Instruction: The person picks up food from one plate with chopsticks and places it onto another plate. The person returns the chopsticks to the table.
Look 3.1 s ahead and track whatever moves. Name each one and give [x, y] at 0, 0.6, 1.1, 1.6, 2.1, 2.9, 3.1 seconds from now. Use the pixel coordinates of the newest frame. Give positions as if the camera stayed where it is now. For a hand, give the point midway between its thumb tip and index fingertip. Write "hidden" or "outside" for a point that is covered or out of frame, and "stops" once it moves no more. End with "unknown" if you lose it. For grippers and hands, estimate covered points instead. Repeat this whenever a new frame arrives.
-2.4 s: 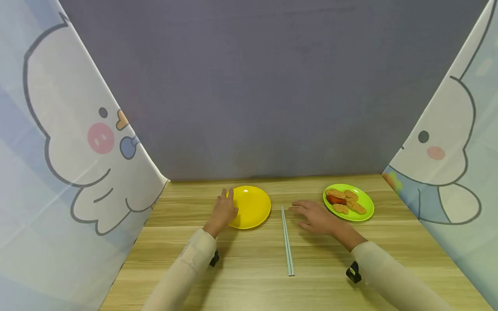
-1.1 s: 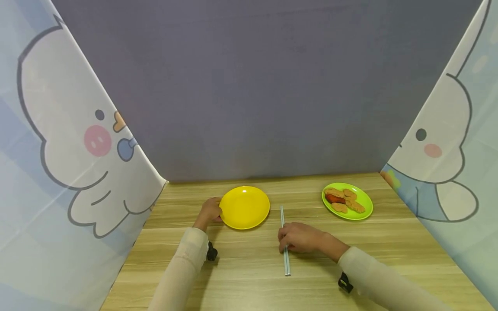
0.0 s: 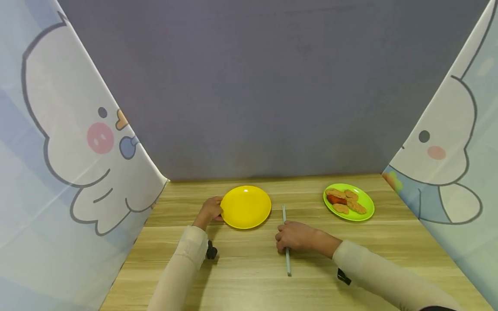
pair of pale blue chopsticks: [286, 240] [282, 232] [291, 208] [291, 212] [291, 213] [299, 211] [297, 211]
right hand: [285, 257] [282, 233] [293, 215] [291, 219] stops

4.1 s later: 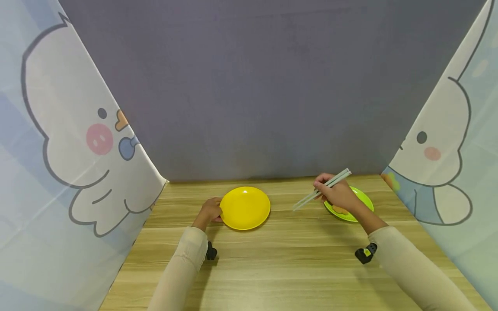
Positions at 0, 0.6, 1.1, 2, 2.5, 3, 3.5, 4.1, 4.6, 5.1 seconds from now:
pair of pale blue chopsticks: [323, 189] [344, 185] [356, 187] [372, 191] [375, 191] [375, 193] [376, 197] [377, 198] [375, 196] [363, 194]
red chicken drumstick: hidden [335, 200] [335, 200] [335, 200] [335, 200] [335, 200] [334, 200] [332, 198] [328, 194] [318, 192]
right hand: [316, 189] [341, 183] [355, 182] [373, 186] [374, 188] [375, 185] [381, 188] [384, 192] [381, 188] [369, 188]

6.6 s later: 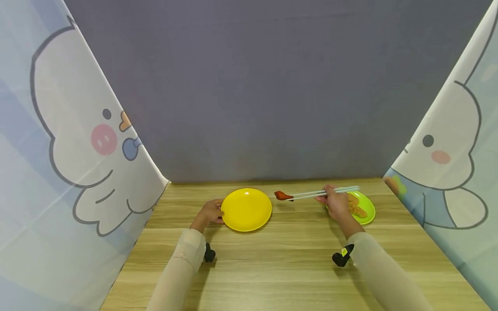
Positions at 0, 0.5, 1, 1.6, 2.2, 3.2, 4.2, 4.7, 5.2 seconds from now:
pair of pale blue chopsticks: [324, 194] [310, 194] [299, 197] [293, 200] [290, 203] [299, 199] [325, 197] [341, 197] [359, 198]
red chicken drumstick: [283, 196] [272, 197] [262, 200] [257, 205] [255, 209] stops
right hand: [328, 189] [315, 189] [303, 192] [296, 197] [293, 199] [302, 195] [329, 192] [346, 192] [364, 192]

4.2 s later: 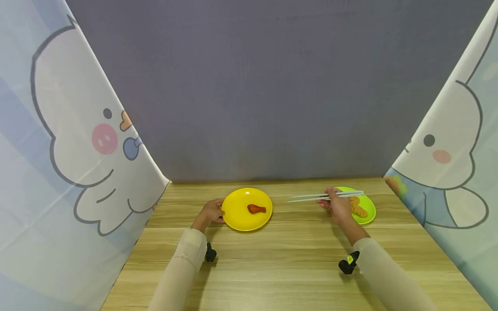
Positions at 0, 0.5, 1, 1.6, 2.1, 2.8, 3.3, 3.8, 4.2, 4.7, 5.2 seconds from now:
pair of pale blue chopsticks: [326, 197] [342, 196] [360, 197] [381, 201] [384, 205] [386, 206] [386, 205] [381, 202] [368, 200] [352, 196] [334, 196]
round golden chicken nugget: [342, 211] [342, 211] [342, 211] [342, 211] [342, 211] [342, 211] [342, 209] [336, 203] [327, 202] [313, 201] [298, 201]
right hand: [330, 192] [347, 191] [365, 192] [385, 197] [388, 201] [388, 201] [390, 200] [385, 196] [374, 194] [356, 192] [337, 190]

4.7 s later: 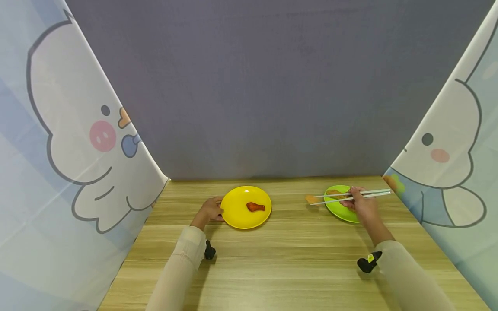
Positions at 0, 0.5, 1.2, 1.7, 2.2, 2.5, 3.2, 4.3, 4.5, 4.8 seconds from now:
pair of pale blue chopsticks: [351, 195] [333, 194] [310, 198] [293, 200] [284, 202] [284, 204] [284, 204] [303, 197] [308, 196] [317, 192]
round golden chicken nugget: [312, 200] [297, 199] [274, 205] [260, 210] [251, 214] stops
right hand: [355, 191] [337, 189] [312, 192] [294, 194] [283, 197] [281, 200] [282, 200] [304, 192] [310, 191] [319, 188]

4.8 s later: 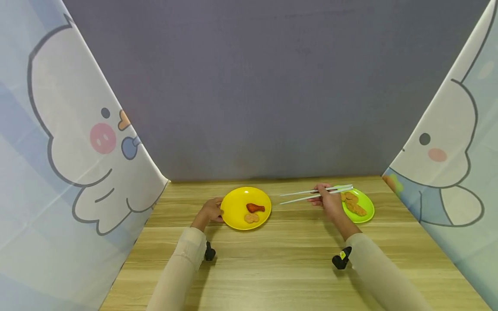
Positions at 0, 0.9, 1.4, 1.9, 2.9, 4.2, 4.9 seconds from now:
pair of pale blue chopsticks: [317, 193] [352, 190] [366, 191] [375, 192] [375, 195] [378, 194] [371, 191]
long golden fried chicken piece: [336, 195] [336, 195] [336, 195] [336, 195] [336, 194] [336, 191] [329, 188]
right hand: [319, 188] [355, 185] [369, 185] [379, 186] [381, 190] [384, 188] [376, 185]

